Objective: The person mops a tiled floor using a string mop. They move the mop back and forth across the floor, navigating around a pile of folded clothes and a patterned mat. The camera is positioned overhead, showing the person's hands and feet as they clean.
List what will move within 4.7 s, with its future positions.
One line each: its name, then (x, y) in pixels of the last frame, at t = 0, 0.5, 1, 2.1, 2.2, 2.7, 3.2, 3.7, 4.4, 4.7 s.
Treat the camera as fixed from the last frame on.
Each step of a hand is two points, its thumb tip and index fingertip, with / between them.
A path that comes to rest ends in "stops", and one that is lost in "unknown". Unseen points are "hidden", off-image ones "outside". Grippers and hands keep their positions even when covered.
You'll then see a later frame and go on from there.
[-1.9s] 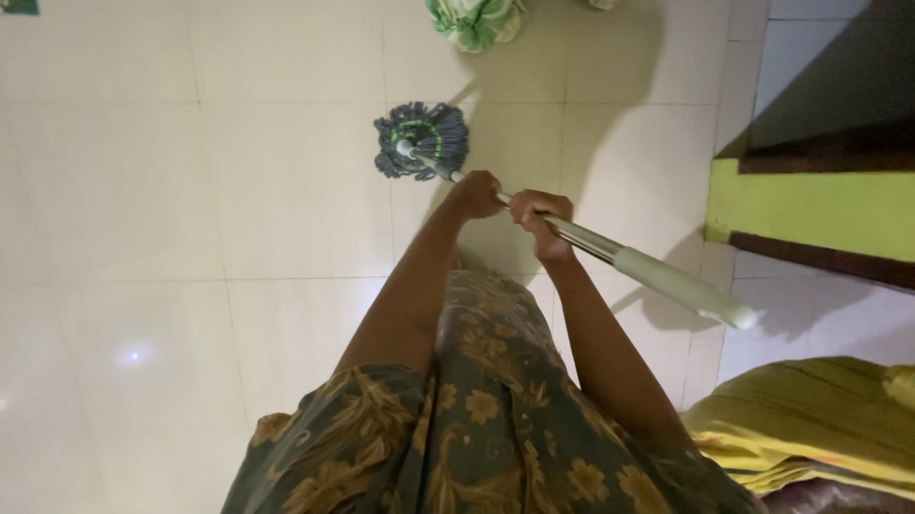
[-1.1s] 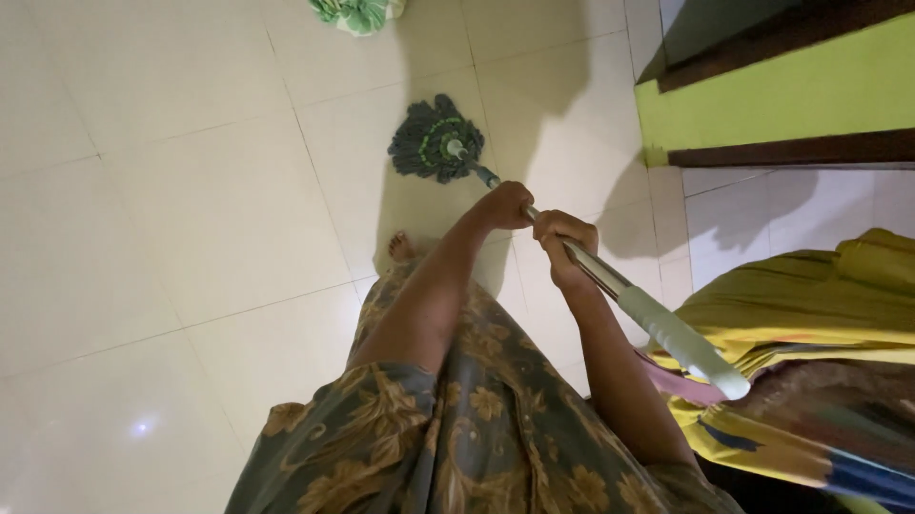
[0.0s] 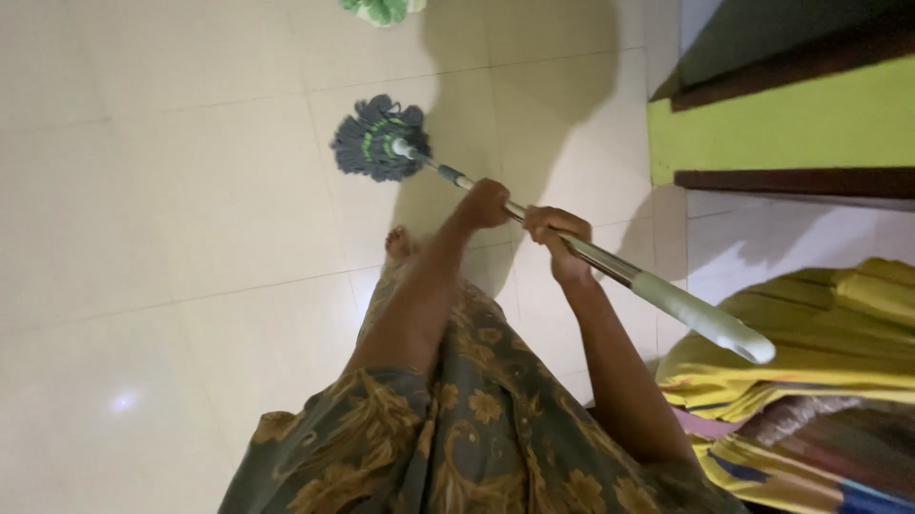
string mop with metal handle: (515, 210) (549, 234) (419, 197) (372, 172) (351, 176) (322, 206) (440, 248) (334, 233) (264, 203) (297, 207)
left hand: (508, 211)/(500, 208) (540, 236)/(532, 232) (425, 206)/(416, 205) (386, 185)/(383, 183) (366, 188)/(358, 187) (336, 208)/(332, 205) (449, 252)/(442, 250) (354, 235)/(342, 236) (292, 211)/(294, 205) (332, 211)/(328, 214)
right hand: (532, 224)/(536, 243) (560, 252)/(555, 272) (423, 199)/(431, 224) (357, 180)/(361, 204) (335, 187)/(343, 209) (308, 221)/(307, 232) (429, 267)/(427, 287) (317, 248)/(325, 269) (224, 215)/(229, 227) (240, 225)/(241, 242)

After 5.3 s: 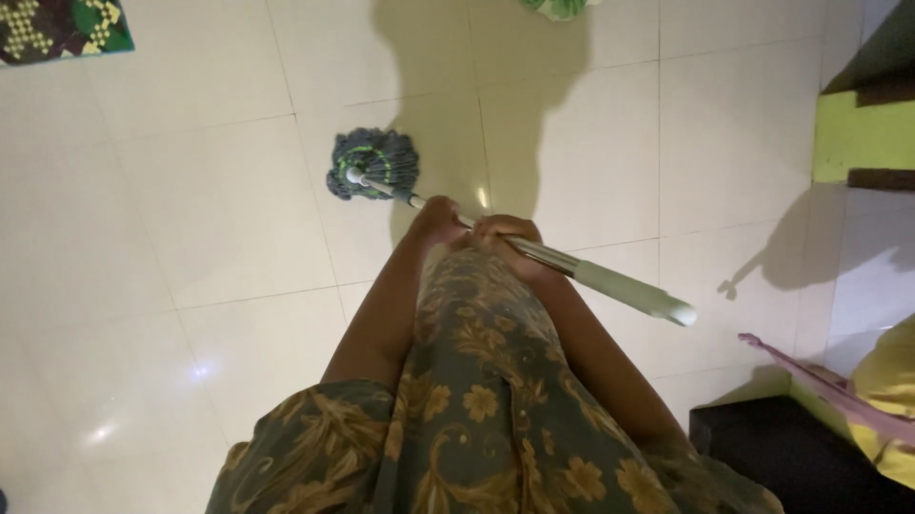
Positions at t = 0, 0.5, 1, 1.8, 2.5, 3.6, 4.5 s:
string mop with metal handle: (467, 223) (587, 249) (556, 263) (510, 247) (359, 238) (452, 180) (502, 171)
left hand: (461, 222)/(451, 226) (577, 250)/(570, 247) (543, 265)/(539, 260) (518, 251)/(511, 243) (376, 254)/(359, 245) (458, 193)/(456, 189) (506, 181)/(503, 180)
right hand: (480, 233)/(482, 246) (600, 270)/(598, 281) (569, 289)/(572, 304) (499, 275)/(495, 287) (350, 257)/(356, 266) (437, 190)/(442, 209) (485, 184)/(487, 196)

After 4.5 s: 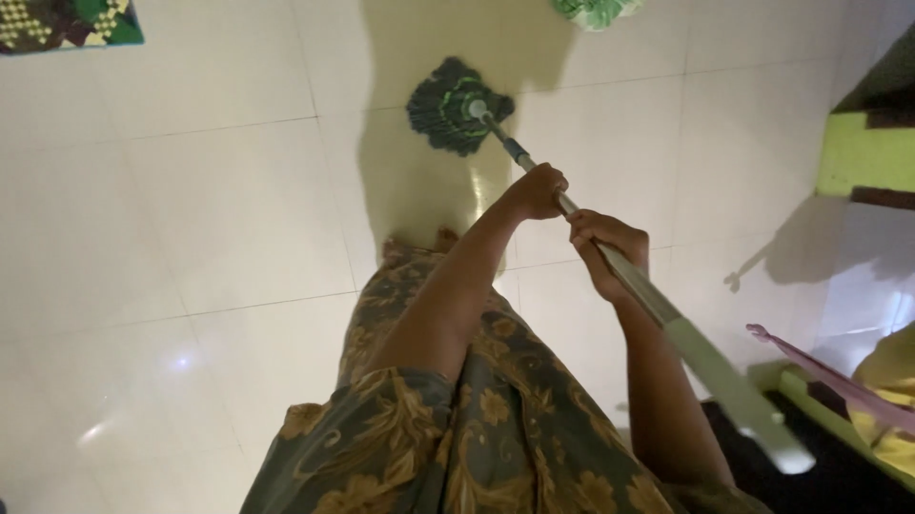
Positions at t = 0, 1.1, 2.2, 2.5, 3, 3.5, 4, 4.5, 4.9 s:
string mop with metal handle: (568, 206) (340, 195) (253, 209) (337, 221) (392, 245) (226, 235) (100, 238) (225, 193) (202, 198)
left hand: (557, 207)/(554, 205) (360, 195)/(351, 191) (283, 201)/(274, 201) (359, 217)/(350, 214) (421, 228)/(410, 232) (275, 223)/(269, 228) (158, 229)/(158, 229) (289, 196)/(286, 190) (257, 201)/(256, 200)
right hand: (573, 233)/(574, 244) (310, 225)/(315, 227) (218, 243)/(223, 247) (303, 254)/(306, 263) (345, 280)/(342, 296) (155, 268)/(168, 291) outside/(14, 283) (131, 227)/(129, 232) (105, 228)/(124, 245)

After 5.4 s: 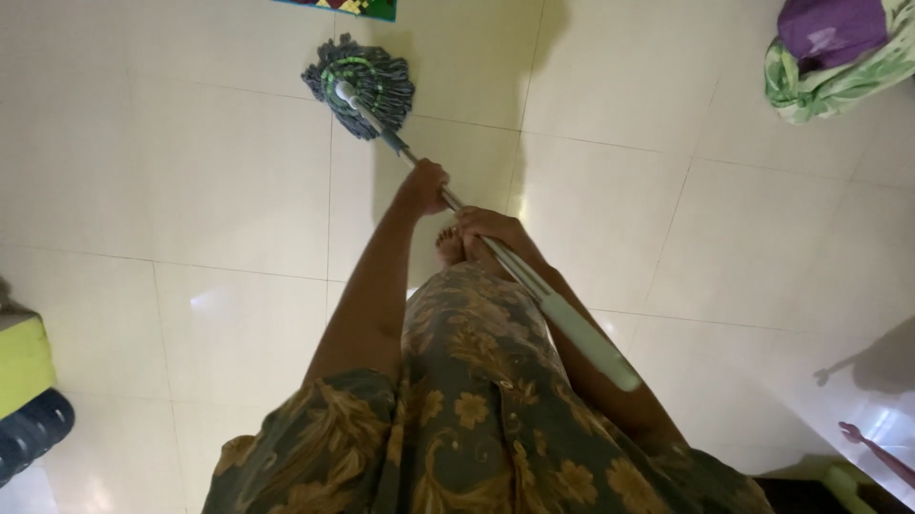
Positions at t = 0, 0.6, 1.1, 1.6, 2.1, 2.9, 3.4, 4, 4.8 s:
string mop with metal handle: (453, 201) (616, 216) (476, 168) (448, 153) (446, 136) (421, 120) (397, 107) (340, 112) (352, 132)
left hand: (444, 196)/(440, 192) (596, 216)/(591, 217) (472, 177)/(463, 172) (460, 168)/(453, 161) (459, 158)/(454, 158) (438, 137)/(435, 130) (411, 130)/(413, 126) (358, 126)/(355, 120) (377, 144)/(375, 142)
right hand: (463, 233)/(459, 245) (637, 245)/(634, 254) (483, 184)/(485, 192) (436, 166)/(430, 170) (424, 137)/(421, 156) (390, 120)/(388, 132) (370, 105)/(367, 124) (308, 117)/(310, 118) (319, 142)/(319, 157)

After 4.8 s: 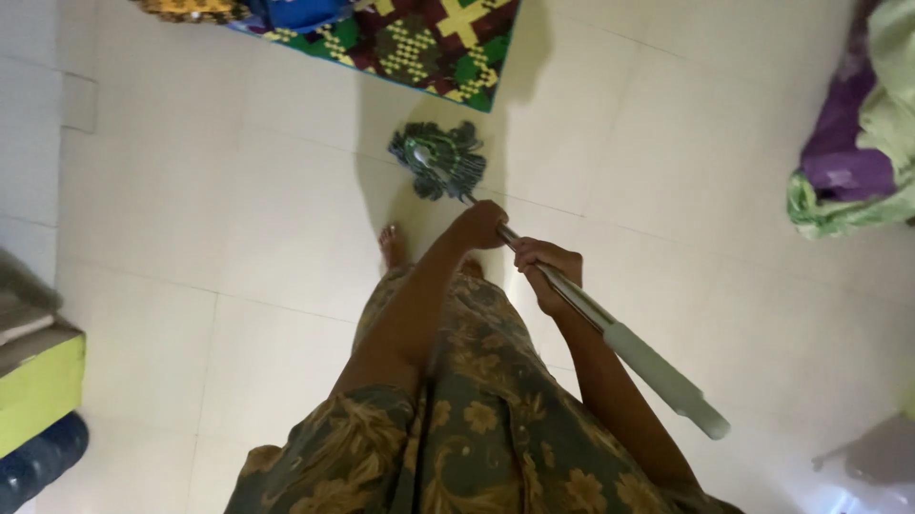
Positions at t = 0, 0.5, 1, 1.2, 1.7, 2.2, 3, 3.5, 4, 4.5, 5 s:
string mop with metal handle: (509, 236) (418, 189) (499, 211) (457, 201) (363, 182) (505, 245) (266, 150) (323, 146) (265, 124) (192, 129) (394, 151)
left hand: (503, 237)/(498, 232) (420, 197)/(414, 189) (505, 227)/(502, 229) (463, 217)/(457, 215) (367, 191)/(361, 187) (504, 254)/(502, 250) (290, 166)/(283, 160) (361, 172)/(354, 168) (300, 153)/(300, 156) (228, 148)/(225, 143) (417, 175)/(411, 176)
right hand: (521, 260)/(519, 271) (416, 202)/(414, 207) (486, 212)/(475, 224) (441, 204)/(441, 218) (359, 193)/(358, 205) (495, 266)/(487, 273) (230, 147)/(233, 158) (255, 144)/(255, 154) (196, 117)/(219, 142) (129, 130)/(140, 141) (358, 138)/(362, 165)

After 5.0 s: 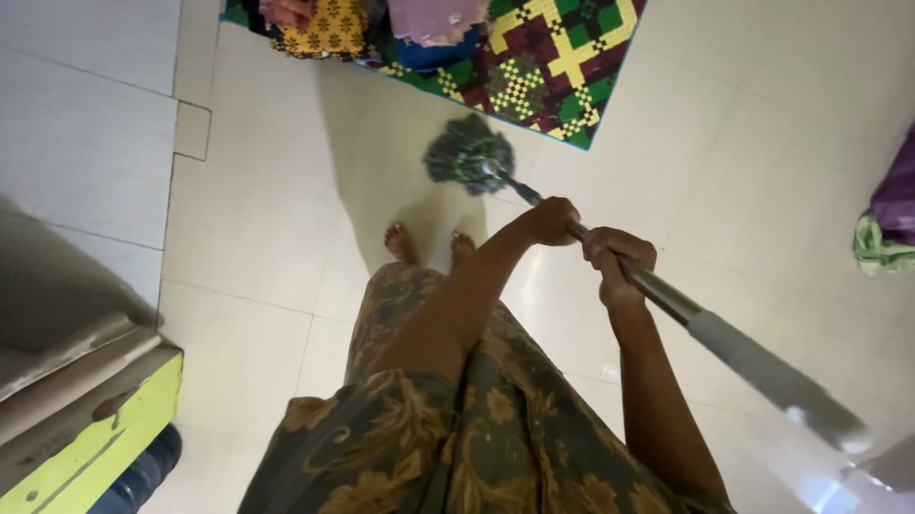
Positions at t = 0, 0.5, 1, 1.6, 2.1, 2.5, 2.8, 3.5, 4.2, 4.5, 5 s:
string mop with metal handle: (578, 230) (500, 213) (314, 203) (426, 175) (325, 148) (246, 86) (228, 99) (229, 70) (196, 111) outside outside
left hand: (569, 238)/(561, 237) (499, 220)/(492, 218) (326, 206)/(319, 202) (451, 190)/(442, 188) (347, 162)/(348, 160) (285, 100)/(284, 97) (262, 111)/(258, 115) (275, 81)/(265, 86) (244, 117)/(237, 125) (251, 3)/(238, 14) outside/(242, 2)
right hand: (592, 242)/(593, 265) (510, 222)/(517, 244) (339, 220)/(366, 226) (388, 185)/(394, 205) (269, 156)/(299, 180) (194, 86)/(216, 107) (190, 86)/(214, 107) (167, 57)/(191, 86) (132, 75)/(158, 94) outside outside

